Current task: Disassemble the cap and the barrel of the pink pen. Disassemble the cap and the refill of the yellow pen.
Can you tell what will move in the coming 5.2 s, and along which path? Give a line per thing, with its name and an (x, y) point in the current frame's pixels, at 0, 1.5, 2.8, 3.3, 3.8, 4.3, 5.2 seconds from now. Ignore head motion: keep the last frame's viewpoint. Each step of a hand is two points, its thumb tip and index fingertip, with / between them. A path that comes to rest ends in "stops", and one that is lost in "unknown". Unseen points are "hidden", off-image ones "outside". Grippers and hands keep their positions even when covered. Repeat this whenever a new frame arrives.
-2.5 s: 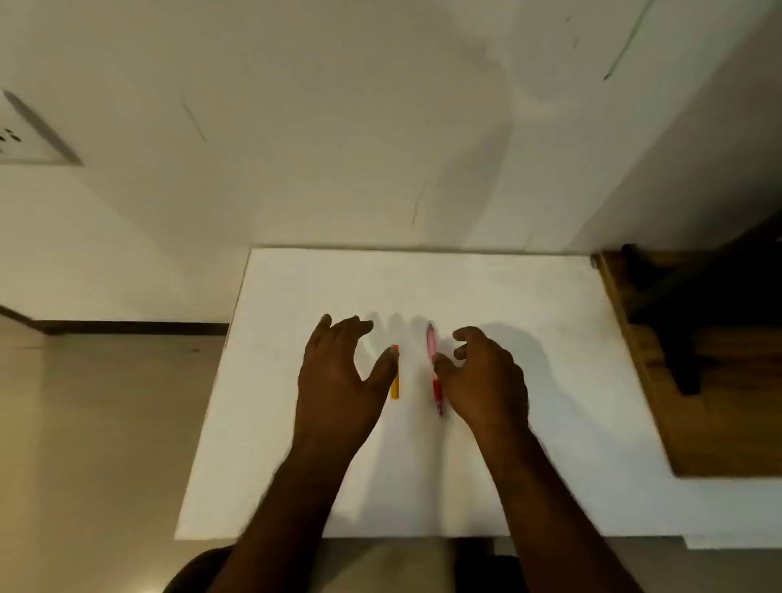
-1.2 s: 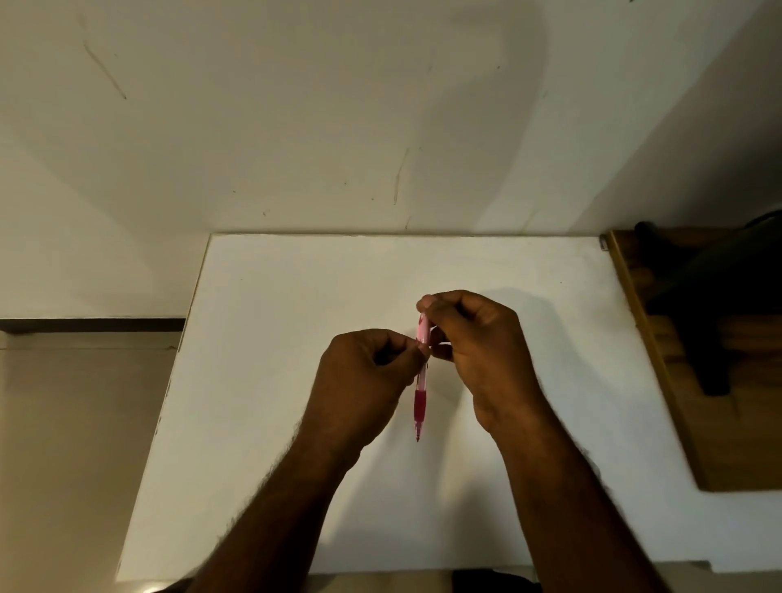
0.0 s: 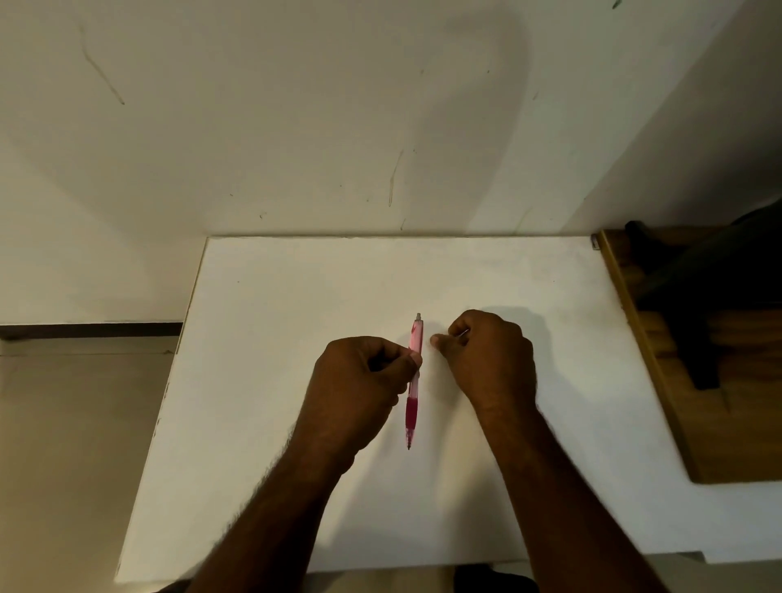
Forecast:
tiny gray eraser plug: (418, 315) (445, 342) stops
yellow lead tube: hidden hidden (372, 365) (374, 360) (364, 362) (351, 352) (344, 341)
small orange tube cap: hidden hidden (372, 348) (384, 345) (391, 334) hidden hidden
left hand: (413, 352)/(417, 370) (413, 357)/(414, 376) (389, 362)/(362, 366) (372, 370)/(361, 371) (366, 375)/(352, 371) (360, 363)/(342, 364) (369, 349)/(366, 335)
right hand: (438, 327)/(455, 333) (453, 317)/(460, 339) (401, 374)/(423, 369) (413, 322)/(424, 329) (396, 325)/(401, 322) (368, 359)/(371, 347) (380, 335)/(372, 326)

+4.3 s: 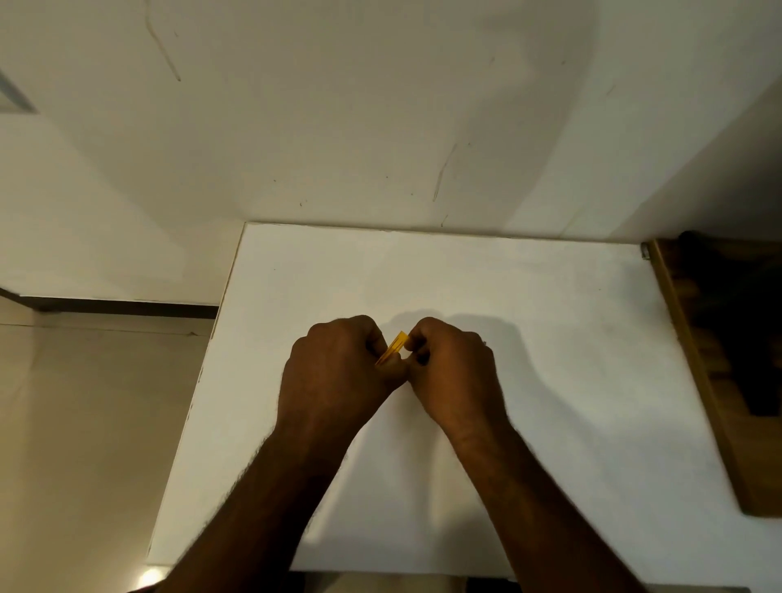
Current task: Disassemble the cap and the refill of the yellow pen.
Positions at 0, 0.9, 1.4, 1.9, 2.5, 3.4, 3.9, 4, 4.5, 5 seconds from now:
yellow lead tube: (391, 350) (389, 338) (394, 333) (393, 327) (395, 324) (396, 318) (401, 321) (401, 321) (395, 326) (391, 349)
thin dark pencil lead refill: hidden hidden hidden (430, 318) (437, 309) (445, 298) (438, 304) (437, 305) (467, 283) (466, 287)
left hand: (402, 361)/(382, 361) (412, 348)/(410, 333) (398, 346)/(406, 335) (399, 336)/(403, 324) (402, 327)/(401, 320) (404, 313)/(399, 309) (407, 318)/(404, 313) (408, 318)/(405, 313) (396, 324)/(398, 317) (392, 349)/(394, 334)
right hand: (404, 357)/(407, 345) (421, 333)/(413, 324) (446, 298)/(426, 306) (441, 309)/(437, 305) (456, 299)/(467, 288) (472, 289)/(489, 269) (452, 297)/(469, 271) (450, 299)/(466, 273) (498, 278)/(518, 258) (497, 282)/(516, 262)

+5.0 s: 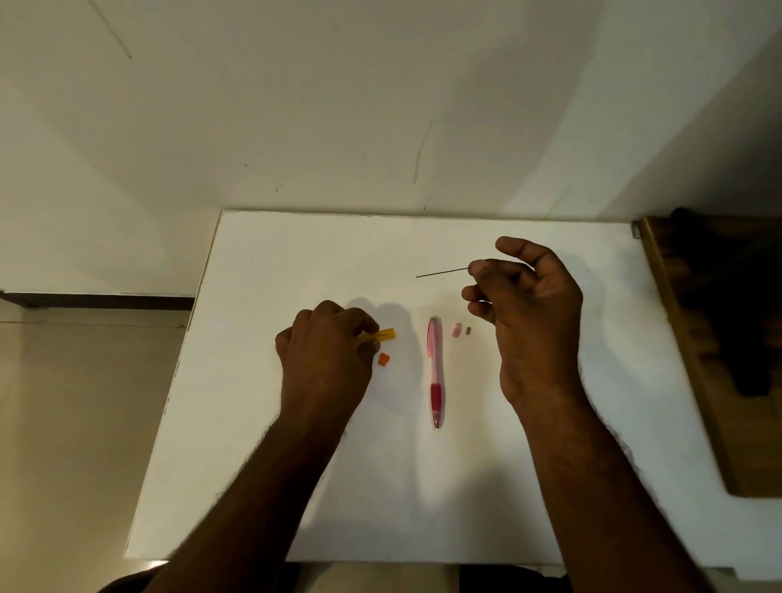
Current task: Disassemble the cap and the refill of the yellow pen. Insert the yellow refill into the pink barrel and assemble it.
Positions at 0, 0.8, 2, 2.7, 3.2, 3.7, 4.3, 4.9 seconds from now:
pink mechanical pencil: (435, 372) (435, 372) (427, 310) (413, 309) (416, 304) (412, 299) (410, 302) (421, 304)
tiny gray eraser plug: (468, 330) (468, 330) (468, 330) (468, 330) (468, 330) (468, 330) (467, 303) (467, 266)
thin dark pencil lead refill: (445, 271) (421, 293) (483, 256) (475, 258) hidden hidden hidden hidden
left hand: (372, 337)/(375, 322) (407, 291)/(411, 302) (432, 317)/(419, 316) (414, 313)/(408, 308) (410, 310)/(415, 297) (407, 303)/(413, 293) (407, 304)/(410, 293) (420, 307)/(423, 296)
right hand: (476, 266)/(496, 244) (433, 280)/(434, 277) (509, 239)/(496, 246) (499, 241)/(489, 251) (475, 256)/(470, 266) (487, 290)/(479, 289) (464, 321)/(468, 326) (476, 268)/(471, 262)

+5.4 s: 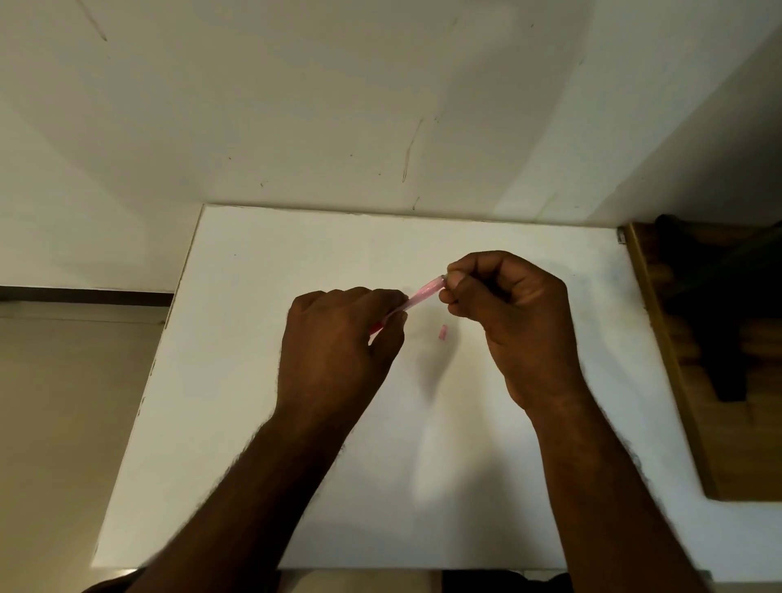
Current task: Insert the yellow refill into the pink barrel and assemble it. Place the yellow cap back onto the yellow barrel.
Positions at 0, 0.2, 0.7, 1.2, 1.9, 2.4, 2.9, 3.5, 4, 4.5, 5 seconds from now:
pink mechanical pencil: (402, 307) (400, 309) (404, 304) (395, 302) (398, 307) (400, 312) (422, 314) (443, 353) (445, 360) stops
small pink pencil cap: (442, 333) (442, 333) (449, 304) (457, 269) (445, 275) (442, 281) (432, 249) (435, 298) (433, 299) hidden hidden
yellow lead tube: (362, 334) (362, 334) (362, 334) (362, 334) (362, 334) (362, 334) (362, 334) (362, 334) (362, 334) (357, 334) (382, 316)
small orange tube cap: hidden hidden hidden hidden hidden hidden hidden (370, 365) (386, 343) (402, 319) (419, 294)
left hand: (400, 309)/(407, 301) (394, 311)/(400, 301) (398, 307)/(402, 298) (392, 304)/(399, 300) (393, 309)/(399, 304) (396, 313)/(400, 321) (409, 314)/(426, 318) (346, 295)/(352, 284) (350, 312)/(346, 297) (359, 339)/(349, 313) (391, 320)/(388, 313)
right hand: (457, 278)/(452, 270) (450, 286)/(445, 278) (436, 322)/(442, 307) (467, 270)/(465, 256) (453, 275)/(449, 260) (450, 281)/(444, 267) (426, 290)/(438, 271) (430, 316)/(445, 312) (364, 350)/(381, 348) (389, 328)/(402, 331) (428, 294)/(429, 285)

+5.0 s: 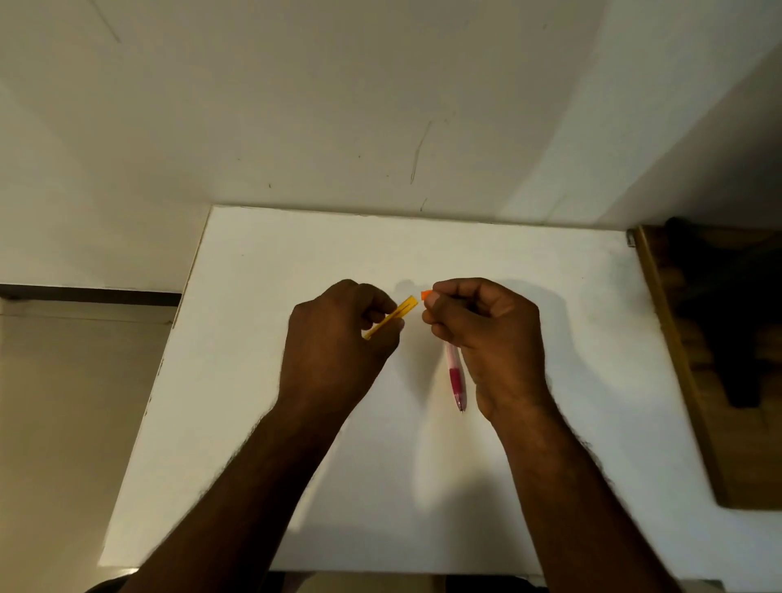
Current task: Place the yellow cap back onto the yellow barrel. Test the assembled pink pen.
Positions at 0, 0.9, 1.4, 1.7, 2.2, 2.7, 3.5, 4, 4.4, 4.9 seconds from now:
pink mechanical pencil: (453, 358) (453, 358) (453, 358) (442, 336) (460, 312) (482, 307) (477, 304) (486, 302) (493, 294) (507, 297)
small pink pencil cap: hidden hidden hidden (428, 306) (472, 245) (532, 262) (514, 259) (533, 258) (543, 245) (566, 260)
yellow lead tube: (390, 318) (391, 323) (370, 338) (374, 338) hidden hidden hidden hidden hidden hidden
small orange tube cap: (426, 296) (417, 302) (373, 321) (377, 319) (374, 318) hidden hidden hidden hidden hidden
left hand: (398, 322)/(395, 314) (402, 325)/(397, 318) (371, 345)/(360, 349) (382, 341)/(361, 351) (384, 309)/(367, 328) (392, 303)/(381, 325) (399, 310)/(389, 332) stops
right hand: (435, 296)/(437, 287) (431, 304)/(423, 291) (441, 320)/(444, 301) (429, 334)/(447, 309) (463, 285)/(447, 274) (526, 253)/(504, 292) (508, 254)/(482, 294) (528, 251)/(498, 288) (531, 248)/(503, 264) (563, 252)/(521, 287)

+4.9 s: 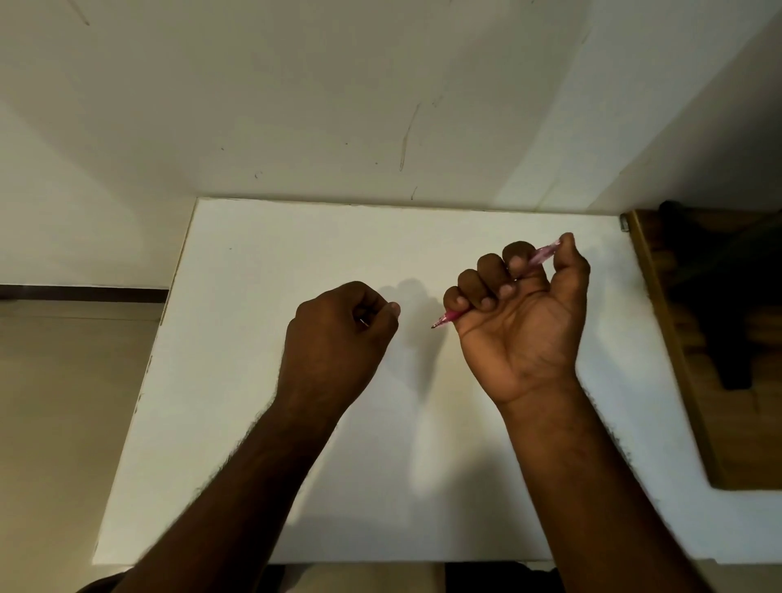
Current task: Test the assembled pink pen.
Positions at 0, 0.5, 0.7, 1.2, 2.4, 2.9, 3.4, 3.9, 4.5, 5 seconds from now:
pink mechanical pencil: (497, 284) (495, 285) (497, 284) (496, 287) (502, 288) (502, 288) (501, 290) (503, 291) (495, 287) (442, 314)
small pink pencil cap: (557, 245) (555, 251) (560, 246) (558, 252) (565, 258) (565, 256) (565, 258) (569, 260) (555, 248) (447, 252)
left hand: (389, 303)/(382, 322) (391, 302)/(383, 318) (388, 303)/(382, 316) (387, 302)/(382, 310) (388, 299)/(379, 288) (391, 301)/(381, 290) (392, 302)/(382, 291) (391, 301)/(383, 292) (386, 301)/(379, 290) (358, 323)/(370, 310)
right hand: (554, 237)/(512, 273) (551, 240)/(514, 277) (555, 237)/(512, 274) (555, 242)/(516, 277) (561, 248)/(522, 281) (564, 247)/(520, 280) (560, 249)/(523, 281) (563, 252)/(525, 281) (547, 255)/(510, 263) (447, 281)/(440, 281)

